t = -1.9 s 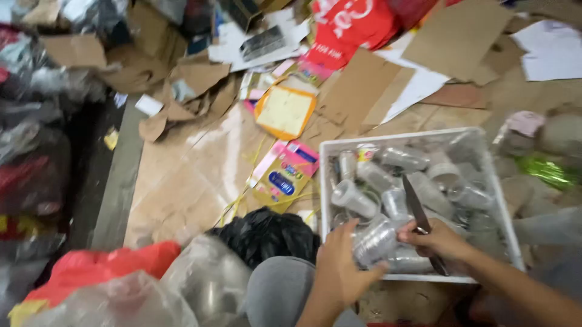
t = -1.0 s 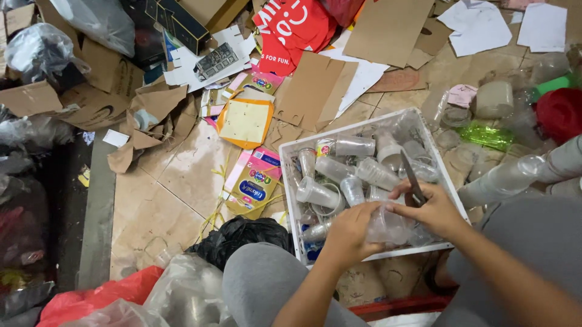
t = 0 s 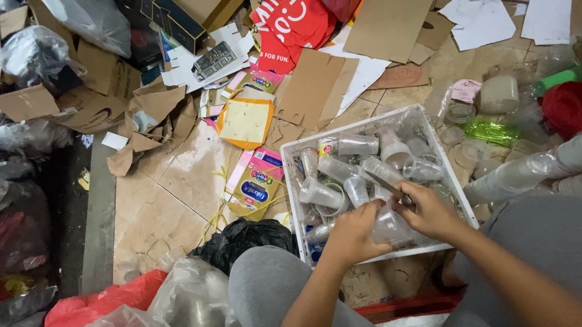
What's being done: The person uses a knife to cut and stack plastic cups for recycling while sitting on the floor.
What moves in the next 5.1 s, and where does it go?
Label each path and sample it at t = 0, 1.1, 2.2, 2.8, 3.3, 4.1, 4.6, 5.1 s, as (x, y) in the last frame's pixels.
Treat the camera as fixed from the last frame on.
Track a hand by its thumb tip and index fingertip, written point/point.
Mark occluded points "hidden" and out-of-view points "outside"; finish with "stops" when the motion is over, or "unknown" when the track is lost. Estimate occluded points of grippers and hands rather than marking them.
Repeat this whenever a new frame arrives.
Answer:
dark-handled knife: (393, 190) (396, 189) (406, 189) (406, 178) (412, 180) (397, 186) (406, 194) (408, 182)
stack of clear plastic cups: (391, 225) (389, 227) (391, 219) (391, 216) (396, 218) (389, 220) (385, 216) (382, 214)
left hand: (391, 249)/(383, 204) (391, 252)/(381, 212) (403, 227)/(379, 214) (401, 231)/(381, 216) (404, 233)/(382, 220) (398, 236)/(372, 216) (399, 233)/(369, 212) (395, 233)/(368, 209)

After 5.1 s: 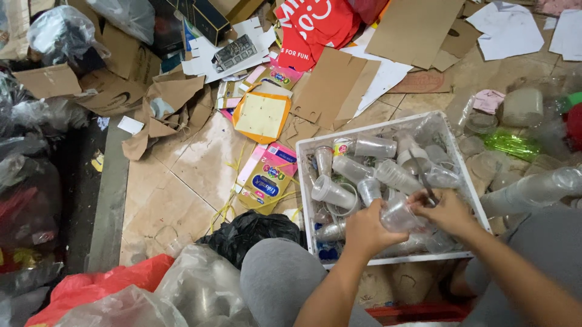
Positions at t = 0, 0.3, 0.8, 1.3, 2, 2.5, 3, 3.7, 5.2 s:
dark-handled knife: (426, 186) (424, 188) (439, 179) (454, 170) (463, 184) (477, 184) (453, 198) (445, 201) (446, 201)
stack of clear plastic cups: (399, 215) (403, 218) (392, 239) (418, 244) stops
clear plastic cup: hidden hidden (473, 153) (422, 191) (416, 210) (426, 201) (411, 212) (396, 210) (402, 212)
left hand: (412, 236)/(385, 209) (414, 237)/(388, 210) (382, 246)/(366, 231) (375, 234)/(356, 214) (369, 201)/(350, 190) (371, 198)/(344, 179) (414, 244)/(394, 195) (413, 231)/(391, 190) (416, 239)/(394, 191)
right hand: (411, 215)/(413, 205) (412, 213)/(414, 207) (514, 144)/(534, 114) (432, 184)/(439, 181) (431, 200)/(435, 197) (441, 196)/(447, 193) (419, 207)/(427, 202) (416, 216)/(418, 205) (420, 207)/(417, 203)

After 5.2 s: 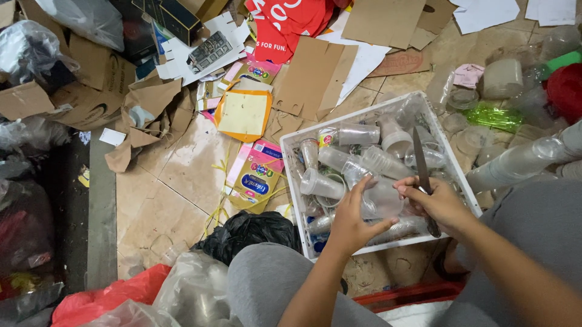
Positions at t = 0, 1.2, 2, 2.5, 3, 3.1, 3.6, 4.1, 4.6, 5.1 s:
left hand: (396, 224)/(371, 178) (393, 223)/(371, 179) (394, 223)/(372, 180) (393, 222)/(372, 180) (392, 223)/(373, 179) (393, 223)/(373, 179) (391, 224)/(373, 180) (392, 224)/(373, 179) (391, 223)/(372, 179) (386, 213)/(353, 175)
right hand: (400, 191)/(398, 187) (402, 186)/(399, 187) (405, 185)/(396, 185) (401, 188)/(398, 184) (400, 190)/(398, 185) (401, 191)/(398, 185) (399, 194)/(397, 186) (399, 194)/(396, 186) (400, 195)/(397, 187) (406, 186)/(408, 181)

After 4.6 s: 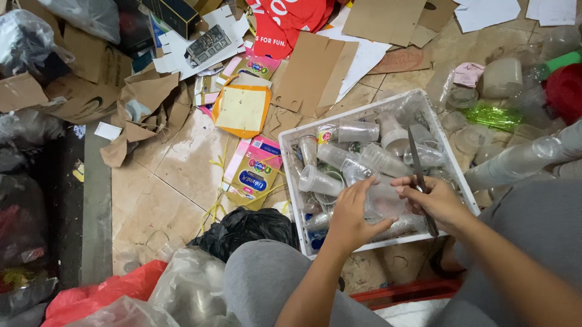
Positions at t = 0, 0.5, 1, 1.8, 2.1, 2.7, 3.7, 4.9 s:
dark-handled knife: (420, 181) (429, 170) (419, 189) (412, 177) (412, 191) (403, 198) stops
clear plastic cup: (383, 198) (384, 190) (376, 192) (369, 186) (369, 185) (362, 179) stops
left hand: (391, 221)/(374, 176) (387, 211)/(354, 172) (357, 187)/(392, 204) (339, 180)/(366, 195) (339, 181)/(361, 193) (342, 181)/(359, 188) (347, 185)/(363, 185) (360, 189)/(360, 185)
right hand: (400, 193)/(397, 184) (407, 184)/(409, 179) (393, 195)/(396, 185) (397, 197)/(398, 184) (414, 177)/(394, 176) (400, 186)/(396, 189) stops

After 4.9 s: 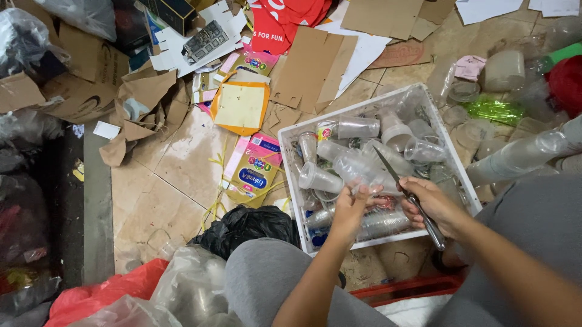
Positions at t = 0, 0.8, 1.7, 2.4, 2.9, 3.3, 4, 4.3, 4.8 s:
dark-handled knife: (407, 194) (408, 191) (408, 191) (409, 193) (414, 187) (420, 177) (428, 177) (434, 171) (416, 180)
clear plastic cup: (362, 174) (364, 171) (367, 171) (368, 171) (370, 174) (379, 182) (386, 185) (383, 181) (373, 179)
left hand: (360, 185)/(360, 180) (345, 178)/(362, 180) (354, 180)/(366, 181) (358, 184)/(364, 187) (346, 182)/(360, 183) (360, 182)/(370, 189) (359, 181)/(377, 189) (347, 179)/(368, 187) (344, 177)/(365, 185)
right hand: (404, 182)/(399, 187) (404, 181)/(399, 185) (405, 180)/(399, 185) (405, 183)/(399, 184) (409, 175)/(404, 179) (402, 191)/(412, 174) (404, 184)/(419, 173) (412, 174)/(428, 167) (406, 182)/(407, 174)

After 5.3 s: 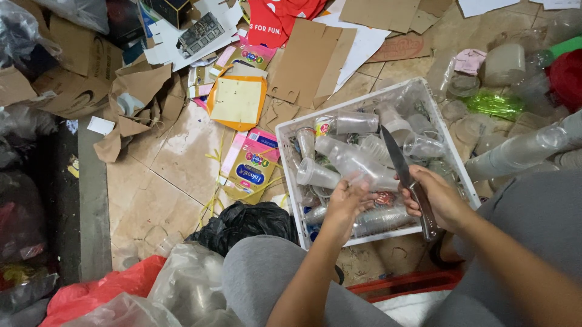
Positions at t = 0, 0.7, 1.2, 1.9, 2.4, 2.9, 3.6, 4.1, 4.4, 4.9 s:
dark-handled knife: (409, 183) (412, 180) (415, 177) (413, 176) (415, 174) (418, 173) (410, 192) stops
clear plastic cup: (365, 170) (368, 177) (373, 184) (374, 192) (382, 200) (380, 196) (373, 192) stops
left hand: (365, 183)/(358, 177) (388, 203)/(356, 163) (393, 207)/(363, 168) (394, 214)/(375, 173) (392, 218)/(385, 173) (346, 180)/(383, 184) (355, 178)/(375, 186) (358, 181)/(374, 187) (360, 180)/(352, 179) (361, 185)/(359, 187)
right hand: (412, 172)/(403, 175) (413, 166)/(410, 171) (401, 186)/(404, 172) (400, 188)/(405, 176) (406, 180)/(406, 171) (406, 178)/(408, 169) (403, 179)/(400, 186) (398, 183)/(395, 189) stops

